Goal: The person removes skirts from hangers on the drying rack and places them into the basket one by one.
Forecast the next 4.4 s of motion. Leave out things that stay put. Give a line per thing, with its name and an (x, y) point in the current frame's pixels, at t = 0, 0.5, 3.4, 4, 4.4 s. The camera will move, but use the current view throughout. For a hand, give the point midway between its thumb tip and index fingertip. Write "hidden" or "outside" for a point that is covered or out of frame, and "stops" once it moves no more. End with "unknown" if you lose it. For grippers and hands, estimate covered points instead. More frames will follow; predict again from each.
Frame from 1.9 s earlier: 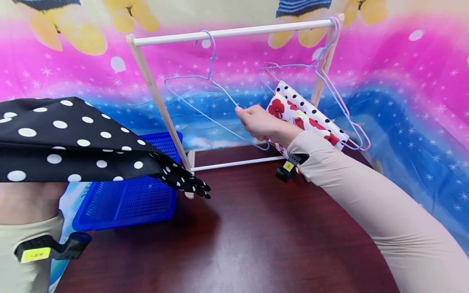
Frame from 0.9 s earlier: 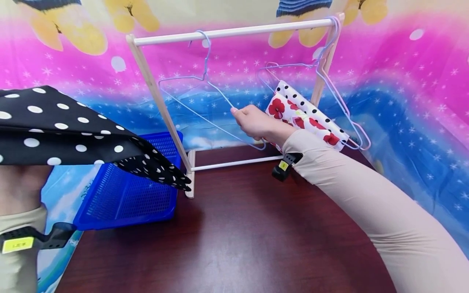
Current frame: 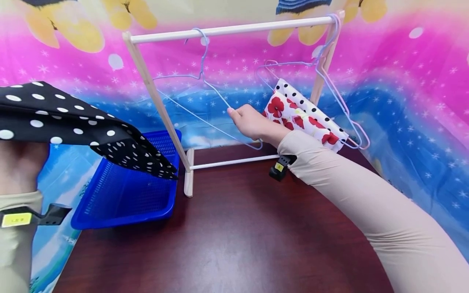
black polka-dot skirt: (73, 120) (80, 118) (104, 108) (110, 120) (110, 128)
left hand: (14, 98) (29, 93) (72, 87) (78, 102) (74, 110)

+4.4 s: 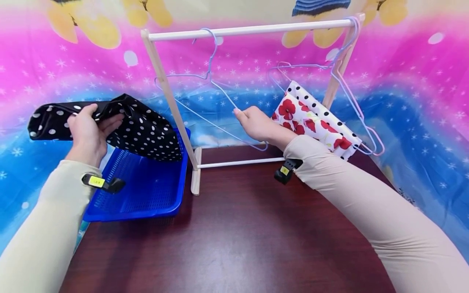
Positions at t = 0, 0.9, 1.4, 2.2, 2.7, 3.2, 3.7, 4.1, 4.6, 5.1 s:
black polka-dot skirt: (123, 124) (113, 154) (121, 163) (128, 165) (137, 177) (142, 169) (150, 158) (156, 156) (159, 156) (160, 155)
left hand: (90, 105) (97, 136) (105, 144) (112, 147) (114, 164) (127, 147) (138, 137) (144, 136) (148, 137) (149, 135)

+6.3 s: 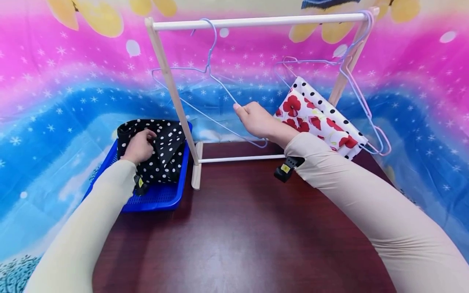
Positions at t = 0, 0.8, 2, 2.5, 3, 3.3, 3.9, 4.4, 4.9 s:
black polka-dot skirt: hidden (149, 147) (155, 157) (154, 157) (154, 157) (155, 157) (155, 157) (150, 160) (140, 171)
light blue wire hanger: (215, 80) (215, 80) (214, 80) (213, 80) (210, 81) (208, 81) (199, 83) stops
right hand: (242, 115) (242, 115) (240, 116) (239, 117) (236, 117) (235, 117) (224, 118) (218, 119) (215, 120)

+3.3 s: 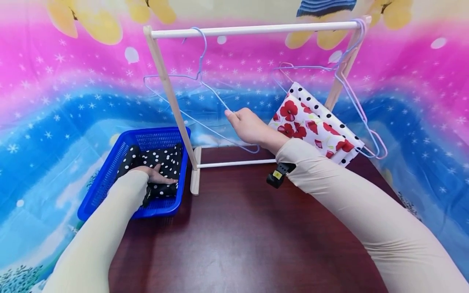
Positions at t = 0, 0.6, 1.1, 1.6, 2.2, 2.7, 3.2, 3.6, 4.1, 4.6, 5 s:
black polka-dot skirt: (155, 162) (155, 162) (151, 165) (144, 176) stops
light blue wire hanger: (207, 86) (198, 89) (195, 89) (197, 90) (200, 91) (201, 92) stops
left hand: (169, 174) (168, 173) (166, 173) (170, 155) (187, 156) (201, 160) (210, 164) (213, 164) (217, 168) (225, 173) (230, 176)
right hand: (234, 121) (222, 123) (217, 124) (214, 125) (212, 125) (212, 127) (225, 124) (239, 130) (256, 145) (268, 153) (278, 159)

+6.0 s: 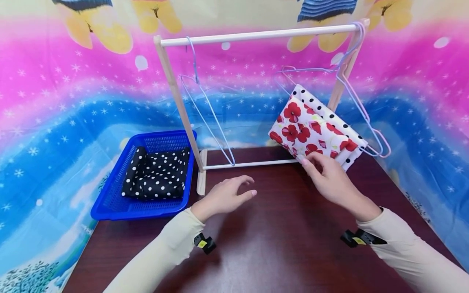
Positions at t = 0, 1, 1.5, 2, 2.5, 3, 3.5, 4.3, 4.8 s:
light blue wire hanger: (342, 82) (342, 82) (342, 82) (342, 82) (342, 82) (342, 82) (341, 82) (336, 82) (330, 82)
white skirt with red flowers: (311, 134) (311, 134) (311, 134) (311, 134) (311, 134) (311, 134) (308, 137) (304, 138) (300, 138)
left hand: (258, 188) (278, 189) (282, 186) (287, 183) (290, 175) stops
right hand: (304, 164) (352, 139) (371, 125) (374, 122) (372, 116) (365, 114) (361, 113) (357, 119) (353, 121)

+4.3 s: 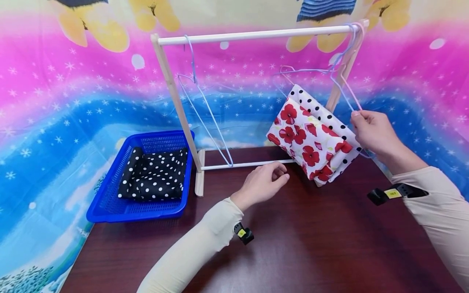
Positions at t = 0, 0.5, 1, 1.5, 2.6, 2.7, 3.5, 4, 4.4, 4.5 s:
light blue wire hanger: (336, 83) (330, 83) (323, 83) (318, 85) (304, 85) (303, 85) (294, 85) (288, 85) stops
white skirt with red flowers: (306, 139) (301, 139) (295, 140) (290, 140) (280, 139) (279, 139) (273, 139) (266, 139) stops
left hand: (290, 175) (291, 175) (290, 175) (291, 175) (288, 172) (287, 171) (271, 162) (261, 161) (264, 160) (264, 158)
right hand: (356, 120) (352, 122) (346, 122) (340, 123) (327, 124) (326, 124) (317, 125) (311, 125) (307, 126) (306, 125)

